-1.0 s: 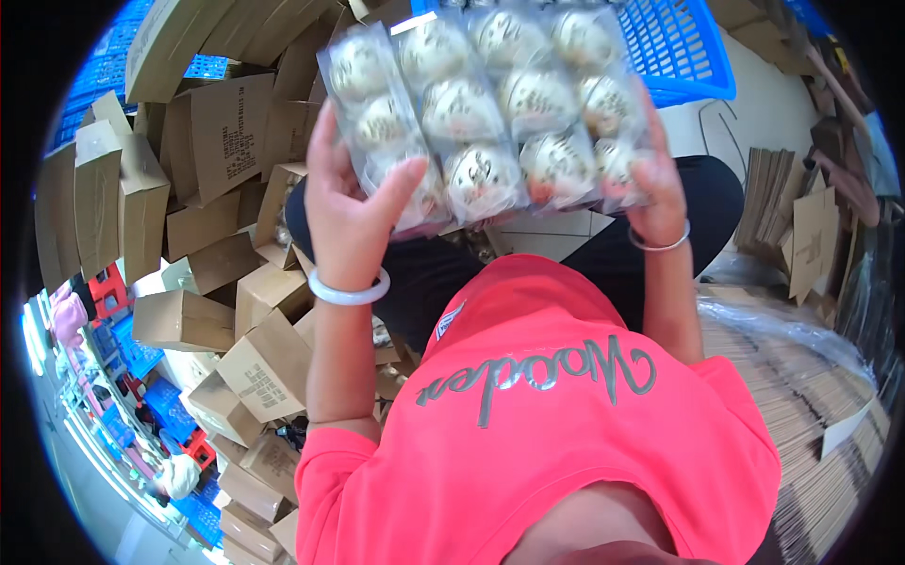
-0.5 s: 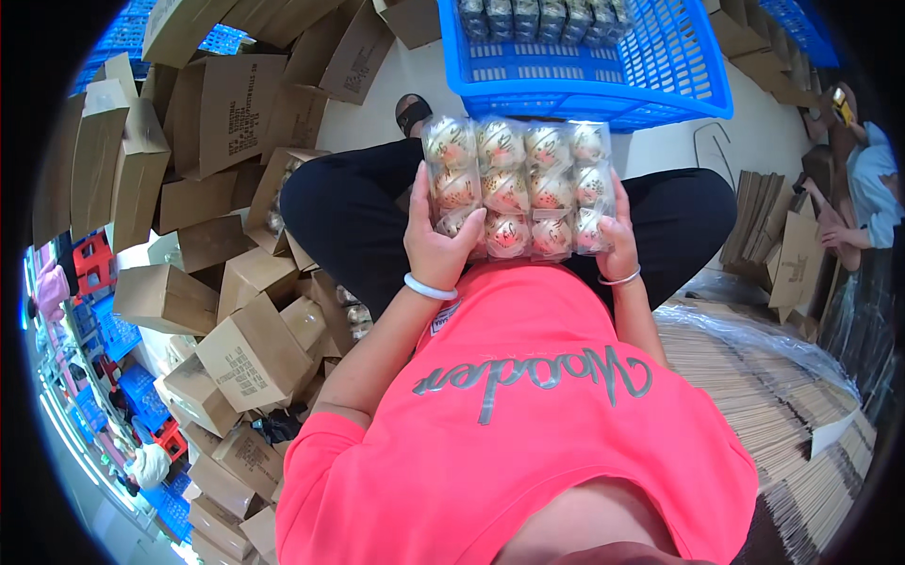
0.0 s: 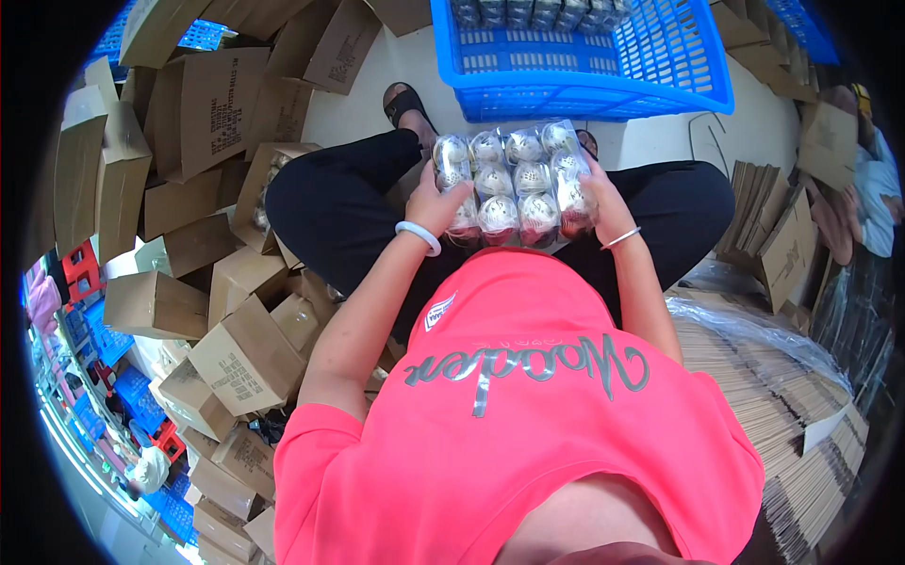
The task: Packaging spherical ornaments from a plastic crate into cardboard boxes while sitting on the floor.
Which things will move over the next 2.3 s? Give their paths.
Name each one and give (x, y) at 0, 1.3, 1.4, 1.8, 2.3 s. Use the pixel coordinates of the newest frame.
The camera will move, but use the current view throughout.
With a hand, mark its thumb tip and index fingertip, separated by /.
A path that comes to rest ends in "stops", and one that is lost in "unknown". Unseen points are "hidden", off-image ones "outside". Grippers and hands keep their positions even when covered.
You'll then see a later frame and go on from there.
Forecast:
left hand: (467, 185)/(439, 159) (467, 165)/(446, 171) (471, 166)/(450, 175) (538, 168)/(518, 155) (534, 171)/(526, 131)
right hand: (582, 180)/(578, 158) (544, 125)/(553, 151) (538, 140)/(551, 158) (538, 134)/(547, 145) (545, 124)/(556, 124)

